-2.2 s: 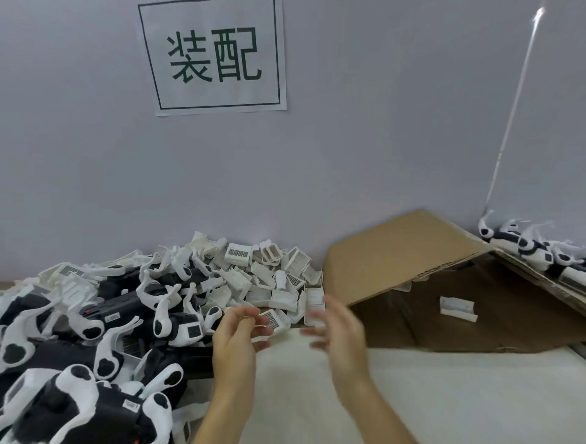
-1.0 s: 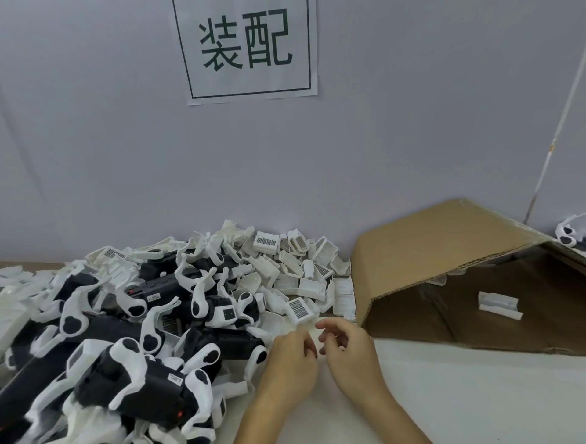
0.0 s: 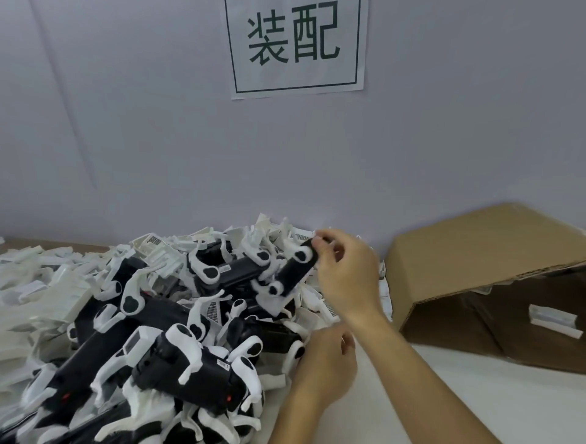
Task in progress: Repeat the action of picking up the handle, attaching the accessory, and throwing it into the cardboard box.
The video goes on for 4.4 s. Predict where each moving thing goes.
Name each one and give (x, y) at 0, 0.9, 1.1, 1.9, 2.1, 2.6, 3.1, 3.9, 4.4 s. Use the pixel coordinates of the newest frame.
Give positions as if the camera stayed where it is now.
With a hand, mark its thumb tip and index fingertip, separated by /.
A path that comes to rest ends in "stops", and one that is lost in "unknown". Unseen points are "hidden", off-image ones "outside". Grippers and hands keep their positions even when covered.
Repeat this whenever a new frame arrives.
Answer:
black and white legged handle body: (291, 273) (339, 305) (332, 302) (352, 307) (353, 306) (350, 307) (371, 318) (372, 322) (368, 307)
left hand: (368, 348)/(381, 357) (339, 293)/(347, 293) (326, 290)/(329, 289) (354, 298)/(360, 294) (354, 297)/(361, 293) (351, 301)/(355, 292) (353, 332)/(375, 330) (355, 335)/(375, 323) (356, 318)/(369, 304)
right hand: (320, 234)/(316, 231) (360, 288)/(366, 265) (349, 330)/(354, 296) (337, 342)/(349, 309) (340, 343)/(351, 313) (333, 346)/(345, 316) (355, 321)/(388, 288) (360, 317)/(379, 302) (374, 316)/(391, 286)

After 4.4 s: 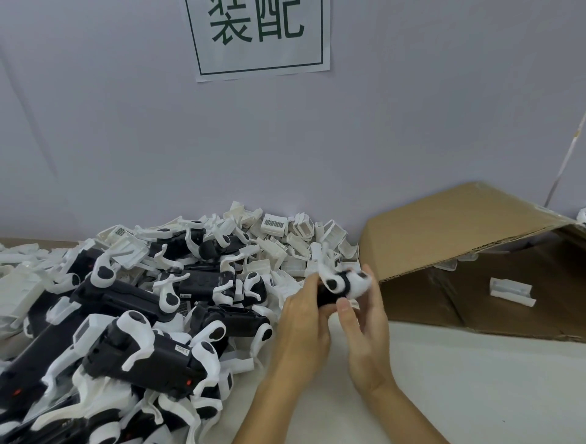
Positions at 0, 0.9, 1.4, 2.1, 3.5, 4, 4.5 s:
black and white legged handle body: (337, 287) (286, 282) (301, 281) (305, 284) (312, 286) stops
left hand: (323, 298)/(334, 284) (281, 265)/(297, 267) (285, 275)/(304, 275) (289, 280)/(307, 285) (295, 280)/(314, 283) (297, 278)/(318, 280) (293, 282)/(310, 286)
right hand: (338, 295)/(357, 266) (335, 304)/(320, 297) (311, 309)/(307, 295) (317, 318)/(308, 302) (316, 325)/(310, 302) (315, 319)/(310, 302) (314, 324)/(308, 303)

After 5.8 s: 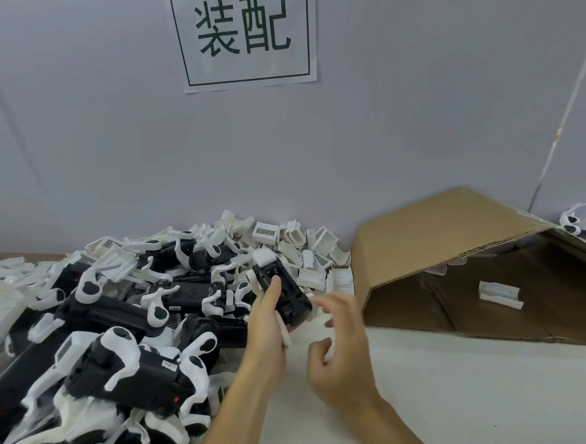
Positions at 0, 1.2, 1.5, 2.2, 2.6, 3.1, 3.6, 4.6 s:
black and white legged handle body: (283, 290) (268, 283) (280, 285) (292, 291) (304, 297) (304, 301) (307, 298) (315, 305)
white cover with barcode-like grille: hidden (322, 293) (337, 301) (339, 288) (329, 300) (333, 302) (319, 304) (315, 310)
left hand: (279, 277)/(295, 285) (266, 276)/(272, 265) (282, 280)/(287, 267) (293, 284)/(294, 269) (307, 294)/(308, 282) (304, 293)/(308, 282) (297, 288)/(312, 284) (319, 293)/(325, 288)
right hand: (326, 334)/(311, 298) (323, 297)/(328, 281) (345, 304)/(330, 299) (323, 305)/(342, 277) (335, 308)/(324, 284) (324, 308)/(342, 278) (309, 310)/(325, 280) (323, 301)/(307, 295)

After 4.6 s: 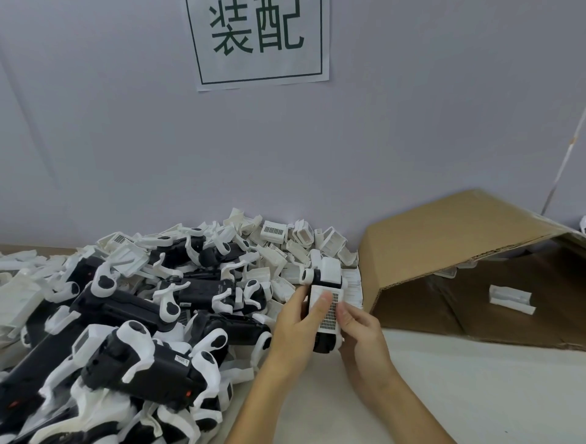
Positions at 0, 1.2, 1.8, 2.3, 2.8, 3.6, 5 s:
left hand: (329, 292)/(335, 287) (335, 295)/(329, 290) (309, 287)/(326, 287) (305, 297)/(312, 292) (308, 294)/(322, 286) (308, 292)/(327, 287) (322, 297)/(331, 291)
right hand: (333, 301)/(316, 294) (334, 301)/(332, 294) (323, 308)/(318, 300) (324, 307)/(330, 286) (326, 307)/(325, 291) (324, 308)/(330, 286) (333, 294)/(314, 297)

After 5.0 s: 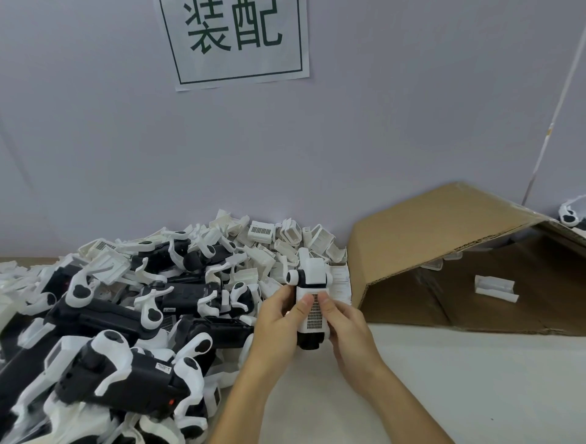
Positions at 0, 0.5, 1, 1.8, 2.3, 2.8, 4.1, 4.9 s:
black and white legged handle body: (312, 304) (311, 304) (303, 291) (305, 296) (320, 293) (299, 281) (317, 289) (314, 279)
white cover with barcode-like grille: (312, 310) (311, 312) (303, 287) (305, 297) (321, 293) (299, 277) (318, 283) hidden
left hand: (308, 295)/(317, 289) (302, 290)/(316, 288) (306, 290)/(309, 278) (299, 288)/(315, 283) (320, 302)/(325, 280) (303, 285)/(296, 273) (275, 272)/(282, 262) (246, 280)/(256, 262)
right hand: (319, 292)/(301, 295) (318, 289)/(301, 287) (313, 293)/(299, 296) (307, 291)/(296, 297) (324, 279)/(307, 291) (302, 304)/(312, 273) (331, 295)/(322, 276) (324, 289)/(312, 293)

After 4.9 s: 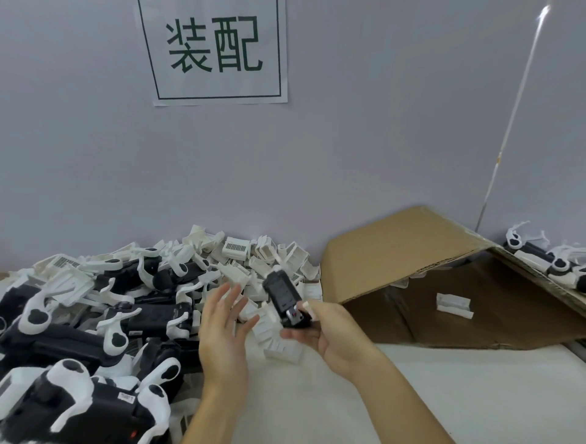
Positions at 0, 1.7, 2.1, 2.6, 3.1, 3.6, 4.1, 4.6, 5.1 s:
black and white legged handle body: (176, 355) (176, 355) (179, 359) (246, 289) (322, 309) (275, 319) (288, 311) (283, 314) (286, 310)
left hand: (219, 301)/(229, 282) (268, 356)/(282, 352) unknown
right hand: (296, 310)/(285, 313) (292, 346)/(283, 338) (190, 377)/(190, 338) (237, 294)/(237, 293) (305, 324)/(318, 307) (306, 336)/(283, 306) (269, 347)/(290, 305) (264, 352)/(288, 321) (278, 349)/(297, 295)

